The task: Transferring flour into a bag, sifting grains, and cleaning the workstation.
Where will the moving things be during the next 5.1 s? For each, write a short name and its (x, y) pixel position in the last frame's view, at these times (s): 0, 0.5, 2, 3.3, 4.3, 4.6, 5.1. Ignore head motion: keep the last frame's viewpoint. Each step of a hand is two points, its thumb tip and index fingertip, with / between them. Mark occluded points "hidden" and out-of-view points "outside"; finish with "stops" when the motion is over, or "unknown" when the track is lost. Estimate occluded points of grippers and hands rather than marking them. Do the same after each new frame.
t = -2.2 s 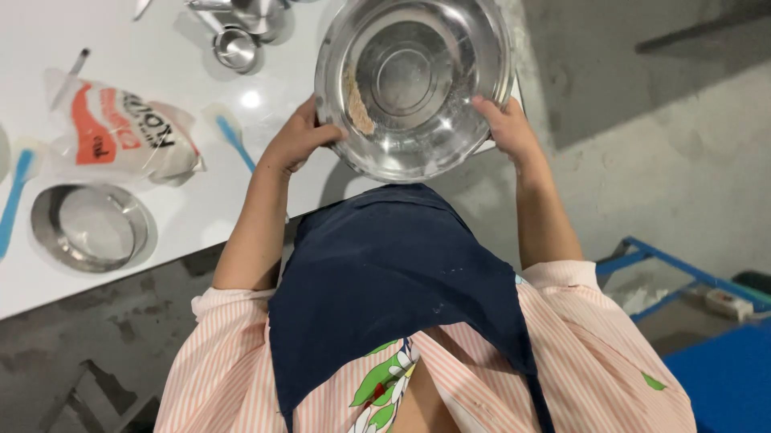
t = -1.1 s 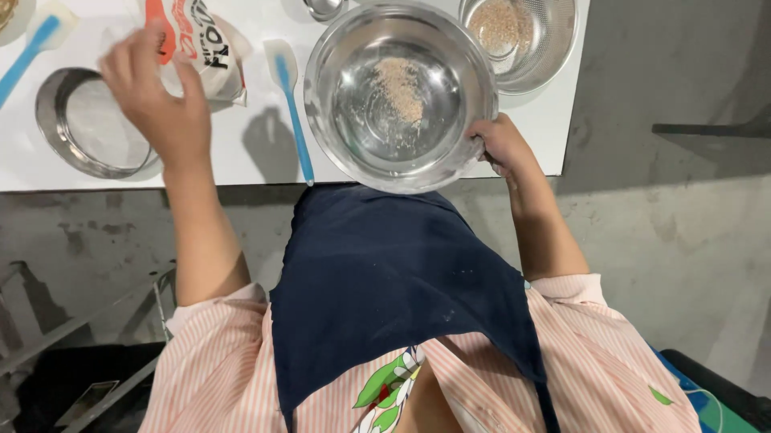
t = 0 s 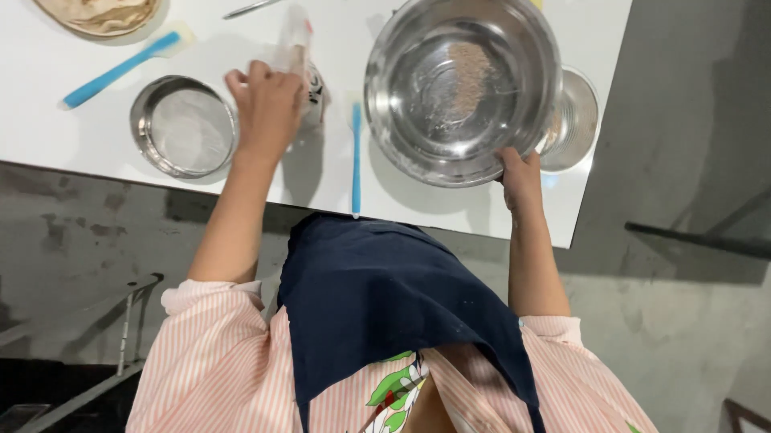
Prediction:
large steel mixing bowl: (463, 89) outside outside outside outside outside outside
plastic flour bag with orange print: (301, 82) (288, 71) (281, 73) (303, 84) (310, 76) stops
left hand: (296, 91)/(294, 94) (261, 58)/(259, 59) (297, 66)/(273, 41) (268, 73)/(246, 18) (286, 78)/(240, 15) stops
right hand: (502, 150)/(498, 147) (489, 64)/(488, 57) (487, 25)/(485, 24) outside (364, 14)/outside (369, 33)/outside (389, 37)/outside

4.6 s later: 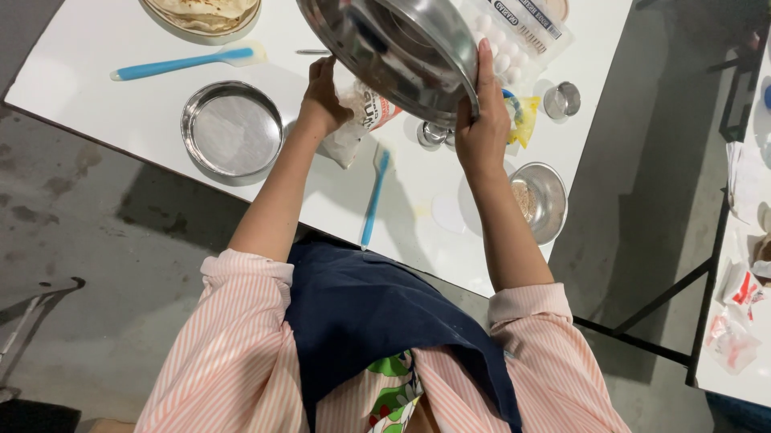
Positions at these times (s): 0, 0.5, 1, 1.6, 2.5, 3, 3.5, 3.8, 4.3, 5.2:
large steel mixing bowl: (392, 42) (402, 45) (459, 193) (436, 209) (456, 207) (460, 217) (454, 221) (450, 226) (461, 222) (466, 217)
perforated steel strainer bowl: (535, 203) (535, 203) (535, 203) (535, 203) (606, 208) (479, 209) (469, 216) (472, 203) (471, 209) (458, 207)
left hand: (349, 113)/(332, 53) (347, 112)/(330, 54) (337, 157)/(355, 106) (352, 118)/(360, 96) (414, 219)/(408, 194) (423, 230)/(416, 205) (414, 233)/(406, 212) (416, 235)/(408, 211) (420, 229)/(418, 210) (421, 234)/(418, 207)
right hand: (469, 95)/(489, 45) (479, 102)/(502, 55) (503, 224)/(506, 223) (491, 242)/(479, 246) (605, 242)/(598, 237) (503, 233)/(506, 217) (491, 237)/(484, 228) (489, 230)/(489, 220) (493, 229)/(489, 221) (479, 230)/(473, 229)

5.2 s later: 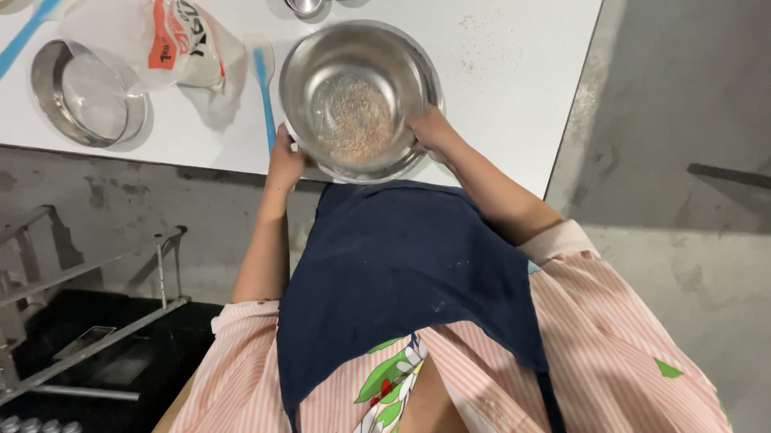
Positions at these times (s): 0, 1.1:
large steel mixing bowl: (367, 111) (337, 101)
perforated steel strainer bowl: (353, 99) (323, 77)
left hand: (316, 149)/(299, 117) (267, 112)/(251, 84)
right hand: (405, 118)/(410, 116) (551, 49)/(566, 30)

